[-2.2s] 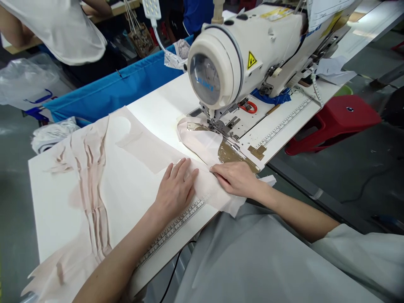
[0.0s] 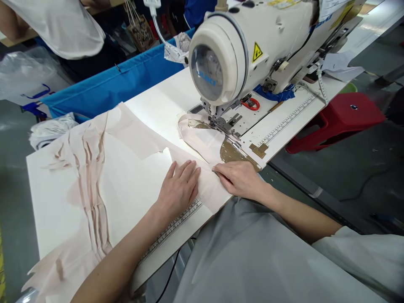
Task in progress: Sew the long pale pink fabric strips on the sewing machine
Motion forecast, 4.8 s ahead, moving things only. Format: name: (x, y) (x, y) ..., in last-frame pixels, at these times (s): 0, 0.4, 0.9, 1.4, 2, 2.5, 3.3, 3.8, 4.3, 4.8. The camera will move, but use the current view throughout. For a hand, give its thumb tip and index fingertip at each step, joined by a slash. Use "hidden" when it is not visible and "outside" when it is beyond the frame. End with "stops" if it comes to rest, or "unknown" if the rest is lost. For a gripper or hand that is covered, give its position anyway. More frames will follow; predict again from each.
long pale pink fabric strip: (206, 177) (209, 178) (210, 177) (207, 169) (207, 167) (206, 170) (199, 162) (204, 171) (202, 168) (206, 170)
small metal blade tool: (215, 171) (212, 167) (216, 171) (210, 167) (211, 168) (215, 170) (202, 163) (214, 164) (207, 168) (213, 173)
left hand: (196, 181)/(201, 170) (201, 187)/(209, 174) (201, 188)/(208, 174) (200, 186)/(207, 173) (201, 187)/(207, 173) (194, 183)/(201, 170) (198, 186)/(203, 170) (195, 185)/(201, 171) (187, 184)/(202, 171) (189, 186)/(202, 175)
right hand: (222, 173)/(217, 175) (217, 171)/(212, 169) (223, 176)/(219, 177) (215, 170)/(212, 172) (219, 174)/(215, 176) (221, 174)/(217, 176) (207, 167)/(205, 168) (217, 167)/(213, 167) (211, 170)/(207, 168) (218, 175)/(213, 174)

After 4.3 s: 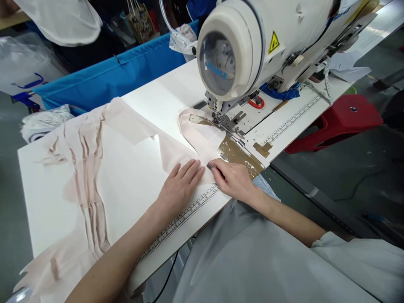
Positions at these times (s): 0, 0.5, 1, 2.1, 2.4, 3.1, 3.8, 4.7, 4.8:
long pale pink fabric strip: (205, 167) (208, 169) (211, 172) (205, 173) (200, 169) (193, 171) (198, 172) (199, 173) (202, 175)
small metal blade tool: (210, 166) (216, 172) (223, 178) (212, 144) (206, 155) (194, 165) (206, 167) (203, 172) (209, 176)
left hand: (189, 182)/(204, 170) (191, 184)/(204, 173) (192, 184)/(204, 174) (183, 186)/(192, 173) (180, 186)/(188, 171) (187, 188)/(192, 173) (187, 188)/(195, 172) (193, 193)/(200, 178) (193, 193)/(200, 178)
right hand: (214, 169)/(210, 167) (221, 174)/(216, 173) (230, 183)/(225, 185) (216, 145)/(215, 150) (212, 156)/(212, 161) (199, 168)/(194, 167) (211, 168)/(207, 168) (210, 177)/(204, 176) (215, 181)/(210, 182)

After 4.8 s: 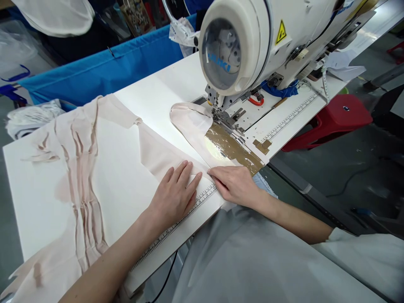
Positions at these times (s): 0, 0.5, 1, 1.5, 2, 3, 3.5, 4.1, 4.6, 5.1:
long pale pink fabric strip: (202, 172) (199, 168) (198, 166) (201, 168) (200, 168) (205, 173) (202, 173) (204, 174) (208, 178) (207, 177)
small metal blade tool: (209, 173) (202, 166) (200, 163) (206, 168) (202, 164) (211, 172) (210, 171) (208, 169) (216, 175) (238, 186)
right hand: (216, 178)/(211, 179) (208, 170)/(203, 169) (204, 166)/(201, 166) (212, 174)/(209, 175) (206, 166)/(202, 166) (218, 179)/(213, 180) (217, 175)/(212, 176) (213, 173)/(207, 173) (221, 179)/(219, 184) (245, 189)/(245, 194)

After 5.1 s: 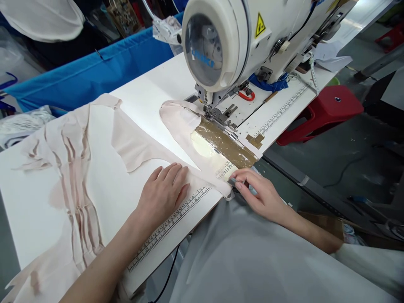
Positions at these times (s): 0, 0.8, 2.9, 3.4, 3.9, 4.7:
long pale pink fabric strip: (201, 174) (205, 184) (202, 178) (202, 178) (210, 185) (162, 167)
small metal blade tool: (232, 181) (265, 208) hidden (246, 187) (284, 194) (162, 160)
left hand: (187, 184)/(188, 171) (179, 183)/(173, 171) (152, 170)/(145, 161) (145, 169)/(143, 158) (159, 176)/(152, 163) (157, 180)/(158, 164)
right hand: (238, 183)/(239, 189) (269, 211)/(266, 213) unknown

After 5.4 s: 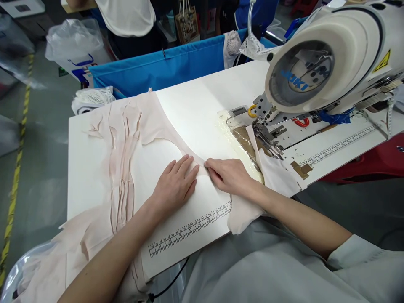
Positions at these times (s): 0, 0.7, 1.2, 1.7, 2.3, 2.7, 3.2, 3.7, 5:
long pale pink fabric strip: (203, 167) (208, 169) (219, 176) (217, 177) (221, 179) (220, 180) (220, 182) (231, 186) (235, 192)
small metal blade tool: (206, 165) (209, 166) (225, 169) (217, 171) (223, 173) (221, 172) (222, 174) (240, 179) (237, 182)
left hand: (195, 179)/(198, 167) (199, 184)/(206, 172) (200, 185)/(205, 173) (204, 189)/(212, 176) (203, 189)/(213, 177) (205, 193)/(214, 178) (207, 196)/(216, 179) (211, 196)/(219, 181) (224, 200)/(232, 186)
right hand: (211, 169)/(208, 171) (212, 170)/(207, 169) (229, 172)/(224, 173) (221, 175)/(217, 177) (229, 177)/(222, 176) (227, 175)/(220, 174) (227, 177)/(221, 176) (245, 183)/(239, 183) (245, 190)/(237, 189)

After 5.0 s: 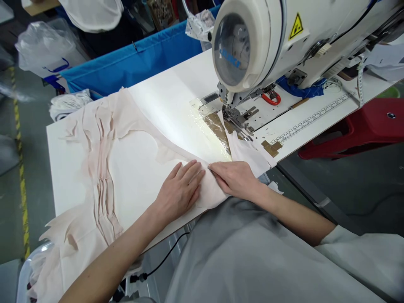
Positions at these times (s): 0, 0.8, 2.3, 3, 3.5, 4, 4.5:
long pale pink fabric strip: (207, 177) (209, 176) (205, 174) (205, 175) (195, 169) (193, 169) (191, 169)
small metal blade tool: (210, 167) (211, 167) (214, 160) (207, 162) (204, 160) (192, 154) (187, 153)
left hand: (196, 185)/(204, 172) (200, 185)/(206, 172) (192, 180)/(200, 165) (192, 180)/(202, 165) (177, 171)/(186, 159) (182, 176)/(191, 161) (183, 176)/(189, 162)
right hand: (216, 174)/(211, 174) (218, 173)/(215, 174) (218, 162)/(214, 164) (214, 168)/(209, 168) (211, 166)/(207, 167) (196, 157)/(193, 156) (191, 157)/(188, 157)

